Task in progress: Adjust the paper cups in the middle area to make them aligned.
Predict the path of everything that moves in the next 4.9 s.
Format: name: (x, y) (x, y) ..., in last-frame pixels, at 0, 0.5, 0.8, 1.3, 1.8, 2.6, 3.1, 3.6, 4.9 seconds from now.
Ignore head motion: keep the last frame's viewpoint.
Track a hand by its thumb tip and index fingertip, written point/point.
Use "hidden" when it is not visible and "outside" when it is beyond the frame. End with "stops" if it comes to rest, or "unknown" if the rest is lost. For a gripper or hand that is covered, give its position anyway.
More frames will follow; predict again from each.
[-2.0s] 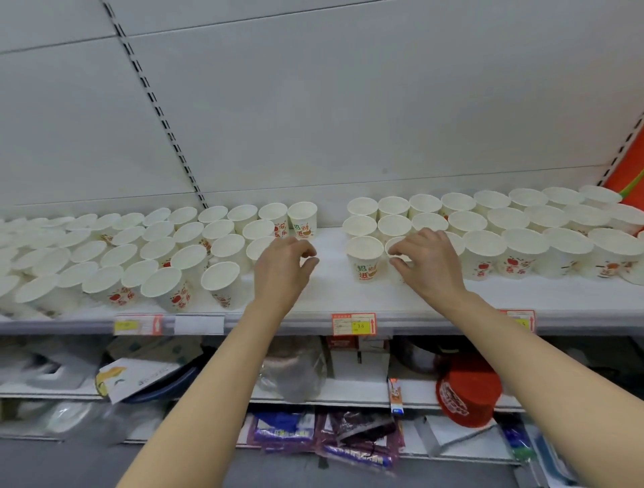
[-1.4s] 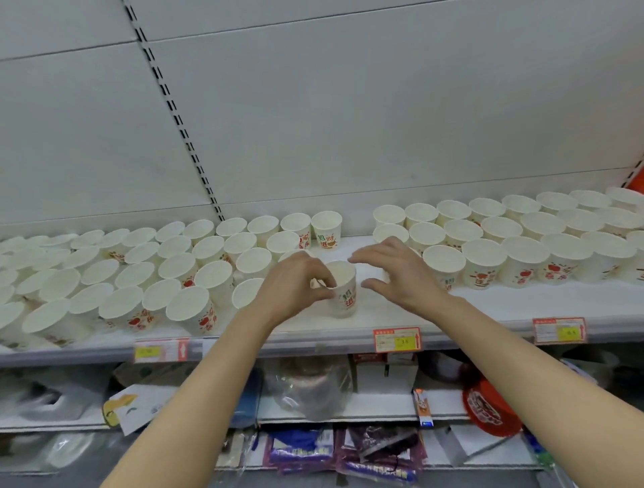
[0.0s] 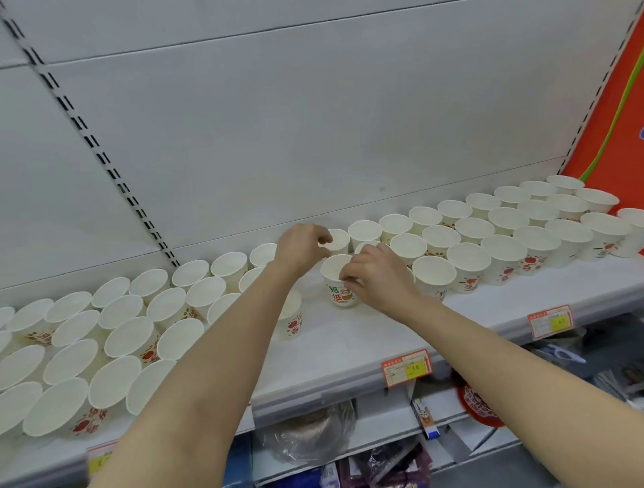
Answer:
paper cup with green and red characters: (339, 281) (332, 272) (337, 266) stops
white paper cup with red print: (289, 314) (288, 312) (323, 316) (353, 303) (351, 296) (352, 296) (350, 295) (349, 305) (349, 305)
white paper cup with red print: (267, 260) (267, 260) (267, 260) (267, 260) (267, 260) (297, 257) (302, 254) stops
white paper cup with red print: (257, 287) (257, 287) (257, 287) (257, 287) (257, 287) (257, 287) (257, 287) (257, 287) (302, 281)
paper cup with red and blue print: (265, 256) (265, 256) (265, 256) (265, 256) (265, 256) (265, 256) (265, 256) hidden (226, 271)
left hand: (329, 250)/(329, 241) (288, 315)/(285, 306) (315, 311)/(316, 308) (318, 294)/(319, 280) (316, 275)/(317, 261) (296, 260)/(296, 259) (296, 250)/(290, 250) (236, 263)/(242, 264) (213, 261)/(217, 258)
right hand: (351, 285)/(350, 284) (341, 279)/(338, 274) (342, 299)/(336, 286) (368, 303)/(367, 301) (367, 301)/(366, 300) (361, 304)/(362, 302) (360, 302)/(360, 300) (334, 290)/(338, 290) (324, 261)/(323, 265)

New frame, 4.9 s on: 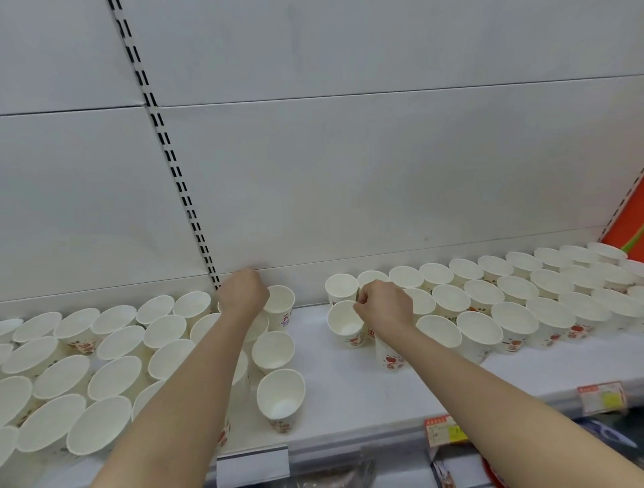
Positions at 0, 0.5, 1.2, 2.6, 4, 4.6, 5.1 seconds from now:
paper cup with red and blue print: (279, 305) (311, 302) (365, 367) (367, 365) (353, 364) stops
paper cup with green and red characters: hidden hidden hidden (298, 352) (308, 295) stops
white paper cup with red print: (236, 302) (236, 302) (236, 302) (236, 302) (236, 302) (265, 281) (275, 286)
left hand: (254, 290)/(256, 286) (293, 284)/(292, 286) (353, 336)/(352, 337) (302, 335)/(305, 330) (220, 295)/(219, 289) (246, 270)/(248, 272) (255, 275)/(254, 277)
right hand: (365, 303)/(364, 306) (359, 296)/(360, 299) (413, 345)/(407, 340) (383, 355)/(386, 352) (320, 294)/(316, 294) (324, 297)/(317, 292) (331, 299)/(325, 298)

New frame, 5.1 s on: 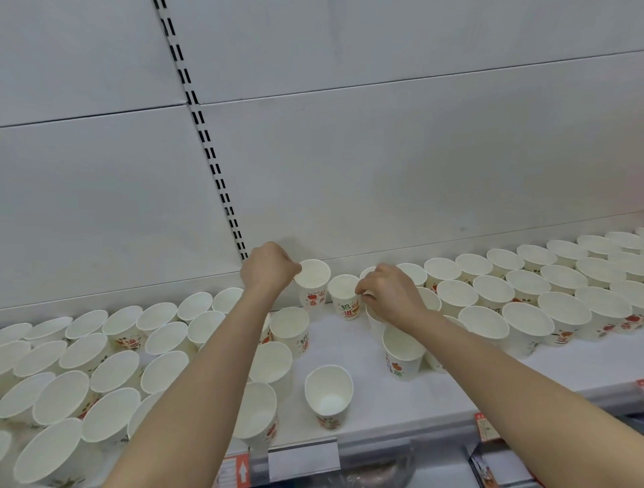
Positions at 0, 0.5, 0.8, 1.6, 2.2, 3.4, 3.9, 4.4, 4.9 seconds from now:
white paper cup with red print: (313, 283) (309, 301) (307, 295) stops
white paper cup with red print: (329, 394) (329, 394) (329, 394) (348, 342) (349, 321) stops
white paper cup with red print: (290, 330) (290, 330) (290, 330) (322, 334) (319, 327) (308, 323) stops
white paper cup with red print: (272, 367) (272, 367) (272, 367) (272, 367) (272, 367) (272, 367) (315, 356) (366, 353) (352, 354)
white paper cup with red print: (257, 413) (257, 413) (257, 413) (257, 413) (257, 413) (257, 412) (263, 416) (317, 377) (318, 375)
left hand: (291, 272)/(290, 274) (293, 288)/(283, 294) (281, 305)/(279, 301) (314, 323)/(314, 328) (310, 325)/(311, 325) (261, 422)/(256, 420) (254, 425)/(248, 421) (315, 378)/(311, 377) (314, 375)/(311, 369)
right hand: (368, 295)/(361, 294) (351, 296)/(346, 293) (344, 325)/(340, 327) (365, 357)/(365, 353) (391, 338)/(378, 336) (310, 378)/(304, 370) (324, 370)/(323, 366) (368, 370)/(367, 363) (353, 369)/(352, 367)

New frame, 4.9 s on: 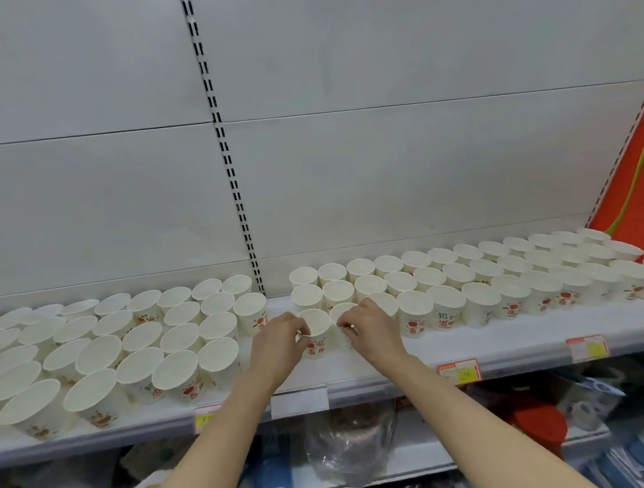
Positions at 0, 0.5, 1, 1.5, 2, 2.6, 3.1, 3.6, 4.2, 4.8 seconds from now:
white paper cup with red print: (343, 320) (352, 321) (361, 323) (361, 323) (361, 323) (361, 323) (361, 323) (361, 323) hidden hidden
white paper cup with red print: (315, 331) (292, 328) stops
white paper cup with red print: (251, 312) (251, 312) (254, 307) (272, 288) (276, 284) (273, 288) (269, 283) stops
white paper cup with red print: (238, 286) (238, 286) (241, 282) (250, 289) (254, 291) (249, 290) (241, 286) stops
white paper cup with red print: (218, 360) (218, 360) (218, 360) (218, 360) (218, 360) (218, 360) (218, 360) (228, 361) (275, 310) (273, 304)
white paper cup with red print: (218, 327) (218, 327) (218, 327) (218, 327) (218, 327) (218, 327) (216, 327) (214, 328) (238, 312) (243, 305)
left hand: (311, 334)/(309, 330) (236, 308)/(241, 308) (233, 280)/(237, 279) (250, 288)/(249, 288) (245, 285)/(254, 286) (244, 284)/(248, 280) (243, 323)/(230, 326) (221, 313)/(219, 314) (243, 306)/(242, 307) (244, 306)/(245, 308)
right hand: (343, 328)/(342, 327) (305, 314)/(307, 314) (270, 322)/(265, 317) (286, 294)/(284, 295) (294, 292)/(288, 293) (280, 288)/(280, 287) (260, 339)/(259, 335) (244, 368)/(241, 363) (285, 307)/(287, 305) (287, 302)/(288, 301)

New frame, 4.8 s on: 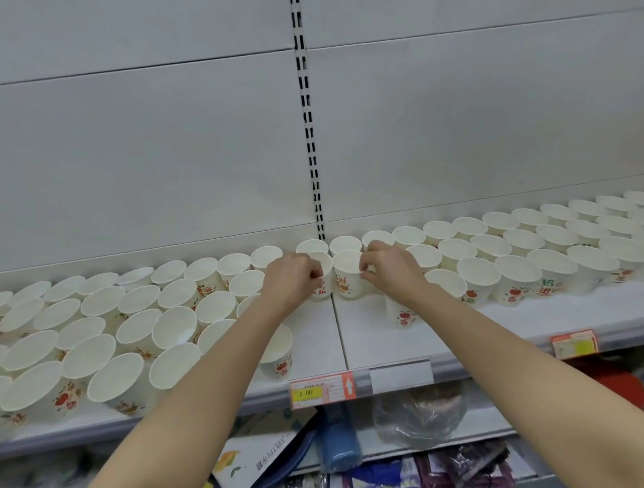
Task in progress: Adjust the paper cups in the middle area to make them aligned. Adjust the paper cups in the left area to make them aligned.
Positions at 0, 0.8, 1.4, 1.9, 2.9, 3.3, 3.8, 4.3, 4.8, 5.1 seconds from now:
white paper cup with red print: (277, 350) (277, 350) (291, 338) (350, 311) (357, 312) hidden hidden hidden (345, 315) (345, 315)
paper cup with green and red characters: hidden (260, 313) (258, 316) (299, 317) (322, 320) (315, 318) stops
white paper cup with red print: hidden hidden (230, 267) (230, 267) (230, 267) (230, 267) (239, 262) (238, 266) (248, 262) (244, 261)
left hand: (317, 276)/(317, 278) (270, 287)/(273, 284) (269, 326)/(265, 315) (299, 313)/(298, 313) (309, 312)/(309, 305) (218, 273)/(226, 272) (226, 270)/(235, 270) (226, 271)/(241, 267) (251, 271)/(250, 268) (235, 275)/(245, 263)
right hand: (364, 271)/(364, 270) (333, 299)/(330, 291) (300, 349)/(304, 343) (358, 314)/(357, 310) (351, 308)/(355, 300) (305, 282)/(304, 285) (279, 249)/(272, 251) (289, 248)/(278, 250) (297, 259)/(293, 260) (294, 262)/(289, 262)

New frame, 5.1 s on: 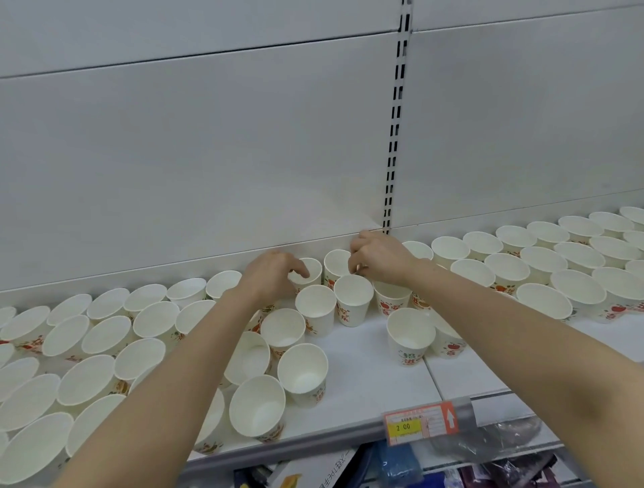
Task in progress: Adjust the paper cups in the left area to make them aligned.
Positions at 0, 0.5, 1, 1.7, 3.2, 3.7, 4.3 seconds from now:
white paper cup with red print: (258, 409) (258, 409) (258, 409) (258, 409) (258, 409) (258, 409) (275, 400)
left hand: (299, 287)/(308, 273) (314, 291)/(318, 286) (318, 312)/(312, 313) (328, 295)/(325, 292) (314, 311)/(319, 312) (276, 339)/(280, 339) (283, 415)/(282, 411)
right hand: (361, 272)/(356, 272) (370, 268)/(357, 265) (356, 300)/(357, 302) (360, 303)/(358, 298) (359, 305)/(354, 304) (347, 350)/(347, 348) (324, 395)/(324, 391)

